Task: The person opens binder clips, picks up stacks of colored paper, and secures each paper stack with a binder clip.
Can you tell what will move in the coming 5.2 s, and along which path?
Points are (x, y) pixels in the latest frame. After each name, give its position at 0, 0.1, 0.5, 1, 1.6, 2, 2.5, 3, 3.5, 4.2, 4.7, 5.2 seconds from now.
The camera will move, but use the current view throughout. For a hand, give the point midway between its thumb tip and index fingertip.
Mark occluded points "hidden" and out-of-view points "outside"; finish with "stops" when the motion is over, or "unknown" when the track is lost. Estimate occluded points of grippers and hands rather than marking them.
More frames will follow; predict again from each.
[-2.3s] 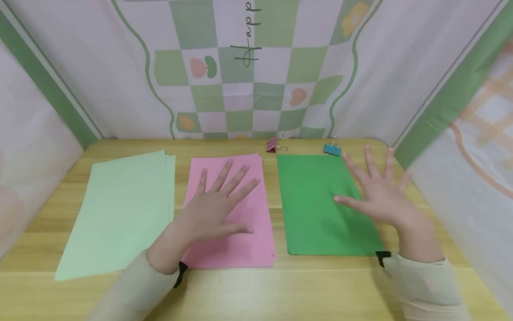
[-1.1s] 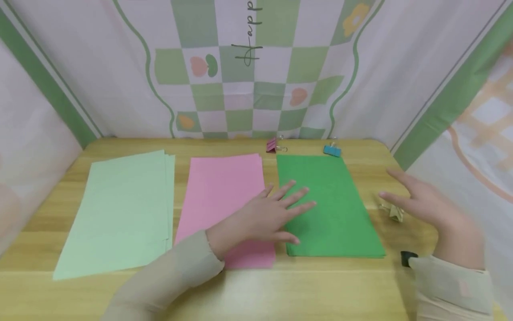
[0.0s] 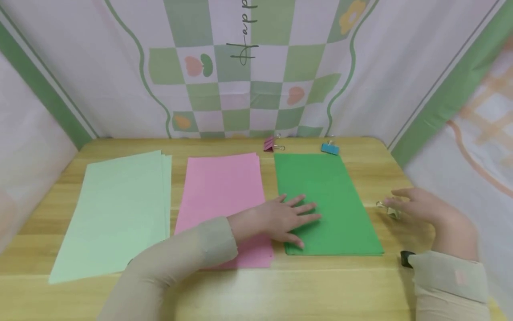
yellow binder clip: (393, 211) (393, 211) (393, 211) (392, 211) (394, 208) (383, 203) (391, 210) (394, 213) (400, 213) (395, 186) (385, 175) (378, 172)
right hand: (400, 195) (400, 196) (399, 199) (398, 202) (407, 209) (400, 202) (399, 208) (404, 212) (414, 214) (407, 186) (405, 170) (396, 171)

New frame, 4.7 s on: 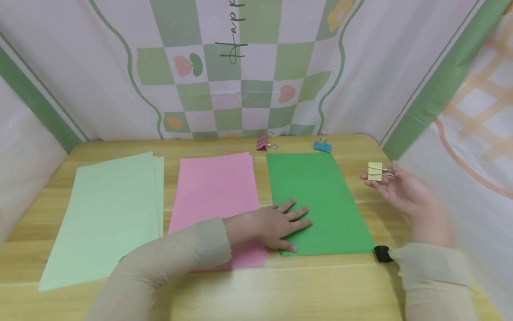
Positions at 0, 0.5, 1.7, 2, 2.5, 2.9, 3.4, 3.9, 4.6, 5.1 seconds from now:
yellow binder clip: (375, 171) (368, 169) (382, 159) (387, 158) (387, 157) (384, 158) (382, 158) (381, 160) (375, 160) (375, 158)
right hand: (395, 165) (386, 166) (396, 156) (396, 155) (404, 152) (402, 153) (400, 152) (398, 153) (393, 156) (393, 156)

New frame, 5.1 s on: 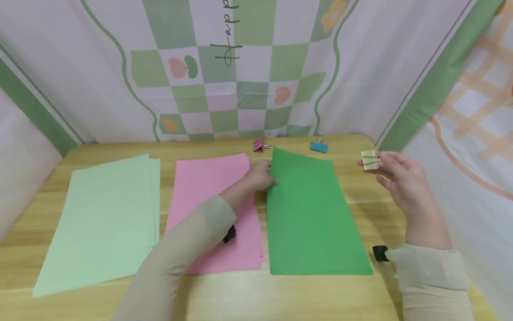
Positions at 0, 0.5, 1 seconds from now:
dark green paper stack: (310, 212) (310, 210) (304, 202)
left hand: (287, 176) (288, 176) (279, 170)

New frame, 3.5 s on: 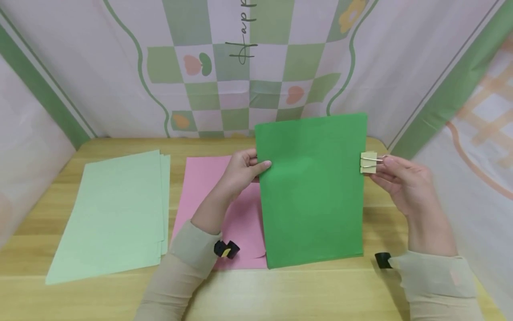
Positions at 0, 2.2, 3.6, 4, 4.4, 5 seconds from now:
dark green paper stack: (313, 190) (327, 195) (328, 207) (329, 209) (329, 212) (327, 214)
yellow binder clip: (369, 162) (370, 163) (359, 177) (357, 177) (353, 180) (352, 182)
left hand: (283, 159) (293, 162) (298, 175) stops
right hand: (393, 161) (390, 162) (382, 172) (382, 173) (379, 175) (376, 178)

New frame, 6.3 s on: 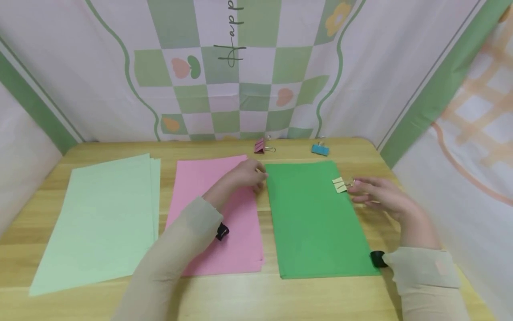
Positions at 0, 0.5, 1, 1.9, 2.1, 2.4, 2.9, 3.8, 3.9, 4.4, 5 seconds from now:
left hand: (278, 174) (241, 175) (220, 198) (223, 211) (223, 213) (223, 216) stops
right hand: (365, 181) (372, 177) (373, 170) (357, 152) (356, 151) (354, 147) (349, 142) (342, 132) (343, 132) (340, 136) (330, 140)

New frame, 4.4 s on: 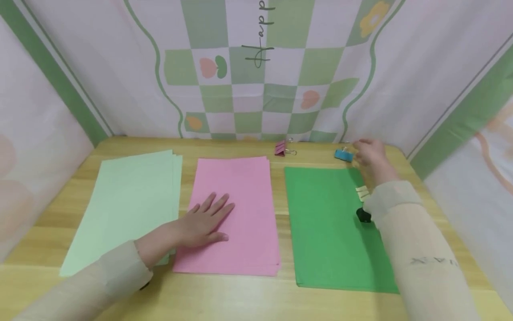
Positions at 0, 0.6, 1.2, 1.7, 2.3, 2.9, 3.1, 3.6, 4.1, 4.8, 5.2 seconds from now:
blue binder clip: (344, 155) (340, 155) (339, 161) (340, 162) (337, 162) (335, 158) (335, 155) (336, 149) (335, 144) (337, 146) (339, 145)
right hand: (367, 142) (355, 146) (352, 152) (352, 154) (350, 156) (349, 151) (353, 145) (355, 141) (355, 137) (361, 138) (365, 138)

